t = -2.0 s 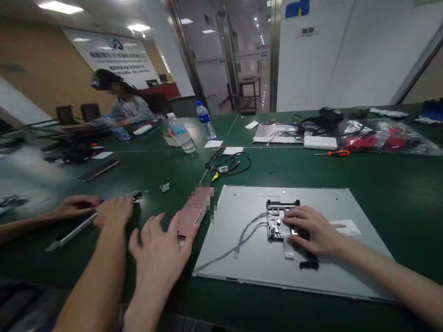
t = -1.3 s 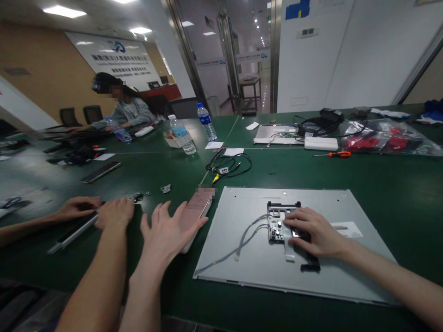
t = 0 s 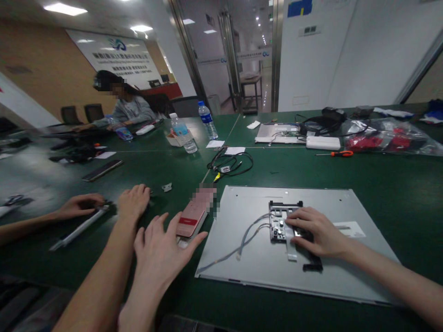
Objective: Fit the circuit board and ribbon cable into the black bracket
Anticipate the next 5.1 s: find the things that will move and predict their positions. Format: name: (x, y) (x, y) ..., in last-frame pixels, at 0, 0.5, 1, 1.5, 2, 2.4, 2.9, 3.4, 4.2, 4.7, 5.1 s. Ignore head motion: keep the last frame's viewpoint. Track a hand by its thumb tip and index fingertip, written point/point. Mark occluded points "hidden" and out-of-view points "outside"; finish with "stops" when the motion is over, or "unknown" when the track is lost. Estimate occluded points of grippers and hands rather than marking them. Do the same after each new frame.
black bracket with circuit board: (286, 228) (286, 228) (292, 221) (295, 219) stops
flat gray ribbon cable: (291, 245) (291, 245) (291, 243) (290, 230) (290, 230) (290, 231) (291, 231) (290, 230) (293, 240) (290, 232) (291, 230)
left hand: (201, 232)/(181, 214) (251, 240)/(249, 228) (292, 215)/(292, 213) (294, 238)/(298, 221) (296, 241)/(296, 222) (296, 242)/(296, 224) (297, 242)/(299, 223) (298, 243)/(299, 224) (289, 219)/(295, 219) (293, 222)/(292, 220) (290, 220)/(291, 223)
right hand: (294, 241)/(285, 225) (294, 240)/(285, 224) (298, 235)/(288, 221) (301, 212)/(294, 212) (316, 215)/(317, 217) (315, 228)/(315, 226) (309, 220)/(311, 220) (313, 223)/(311, 224) (314, 236)/(307, 227) (302, 283)/(288, 252) (301, 280)/(287, 249)

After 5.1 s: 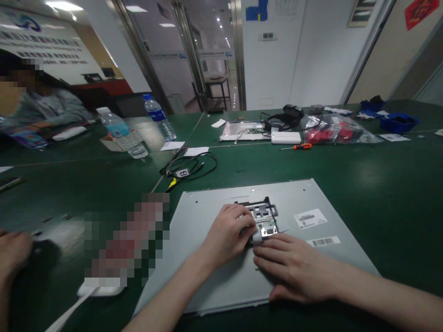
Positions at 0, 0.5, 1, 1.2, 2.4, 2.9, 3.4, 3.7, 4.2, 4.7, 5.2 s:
left hand: (254, 228)/(255, 231) (258, 241)/(260, 234) (258, 238)/(261, 225) (258, 237)/(263, 226) (257, 235)/(259, 229) (260, 244)/(264, 228) (255, 233)/(265, 218) (253, 225)/(261, 218) (255, 223)/(256, 226) (254, 223)/(259, 221) (255, 227)/(255, 227)
right hand: (268, 303)/(251, 265) (267, 291)/(255, 260) (268, 291)/(256, 259) (268, 289)/(256, 259) (269, 292)/(256, 261) (274, 275)/(264, 257) (274, 288)/(259, 260) (273, 288)/(258, 259) (273, 298)/(254, 263) (272, 299)/(256, 263) (272, 299)/(256, 266)

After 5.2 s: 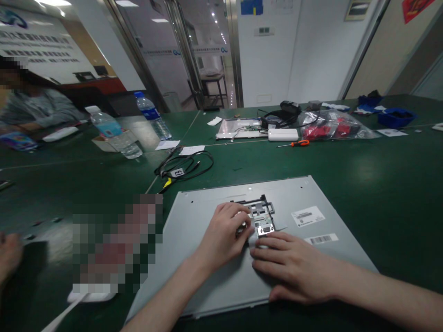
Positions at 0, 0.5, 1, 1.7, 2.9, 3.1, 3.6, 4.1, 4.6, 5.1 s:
flat gray ribbon cable: (252, 239) (253, 240) (253, 246) (253, 245) (252, 254) (253, 254) (256, 256) (255, 255) (254, 250) (253, 240)
left hand: (250, 228)/(250, 228) (252, 232)/(256, 229) (253, 230)/(257, 226) (251, 239)/(257, 227) (253, 227)/(256, 229) (253, 227)/(256, 230) (253, 227)/(254, 232) (252, 226)/(254, 230) (251, 225)/(255, 224) (250, 225)/(257, 219)
right hand: (268, 302)/(251, 268) (269, 300)/(252, 264) (269, 290)/(253, 254) (267, 287)/(254, 252) (266, 287)/(254, 262) (267, 283)/(254, 260) (274, 269)/(263, 255) (270, 272)/(258, 252) (270, 277)/(256, 252) (270, 277)/(255, 253)

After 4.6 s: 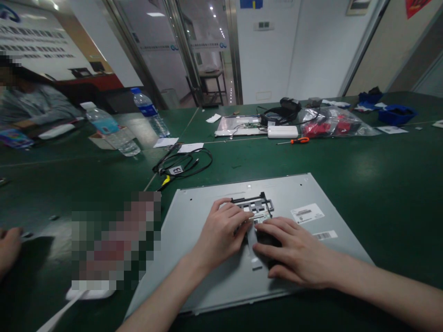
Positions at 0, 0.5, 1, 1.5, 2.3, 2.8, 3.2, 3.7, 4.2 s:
flat gray ribbon cable: (253, 247) (251, 237) (261, 247) (258, 246) (255, 247) (254, 238) (254, 238) (257, 245) (257, 245)
left hand: (250, 222)/(254, 221) (248, 222)/(255, 216) (248, 222)/(249, 225) (249, 221)/(243, 223) (249, 228)/(249, 228) (253, 239)/(253, 233) (258, 247)/(255, 233) (264, 266)/(256, 233) (263, 267)/(261, 224)
right hand: (269, 274)/(255, 249) (268, 274)/(254, 250) (279, 245)/(269, 232) (283, 224)/(279, 220) (282, 220)/(278, 218) (282, 223)/(277, 219) (281, 225)/(274, 221) (281, 233)/(269, 219) (279, 237)/(268, 225)

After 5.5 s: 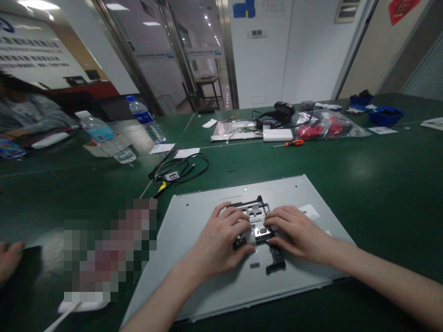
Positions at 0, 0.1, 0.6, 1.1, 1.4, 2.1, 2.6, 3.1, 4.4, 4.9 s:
flat gray ribbon cable: (251, 240) (251, 240) (250, 240) (250, 242) (250, 243) (250, 247) (251, 242) (252, 252) (245, 243) (246, 242)
left hand: (254, 249)/(254, 235) (254, 249)/(255, 235) (250, 245)/(251, 238) (254, 254)/(253, 245) (249, 242)/(254, 240) (250, 235)/(254, 238) (249, 234)/(256, 237) (238, 250)/(251, 219) (243, 228)/(243, 231) (243, 227)/(246, 231)
right hand: (273, 240)/(265, 229) (273, 239)/(265, 229) (265, 268)/(247, 250) (265, 276)/(250, 251) (265, 276)/(252, 254) (262, 304)/(248, 268) (260, 306)/(246, 265) (261, 303)/(248, 267) (259, 296)/(245, 269) (258, 296)/(244, 266)

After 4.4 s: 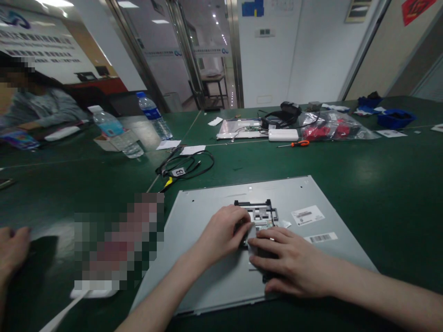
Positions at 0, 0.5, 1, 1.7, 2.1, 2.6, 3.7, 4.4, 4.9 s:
left hand: (249, 225)/(249, 228) (249, 224)/(252, 227) (249, 230)/(252, 229) (248, 247)/(254, 227) (248, 246)/(254, 225) (249, 244)/(257, 224) (252, 242)/(257, 223) (250, 232)/(254, 229) (252, 243)/(258, 228)
right hand: (265, 292)/(251, 265) (264, 292)/(250, 262) (267, 292)/(252, 261) (268, 286)/(254, 258) (267, 285)/(253, 254) (267, 287)/(252, 257) stops

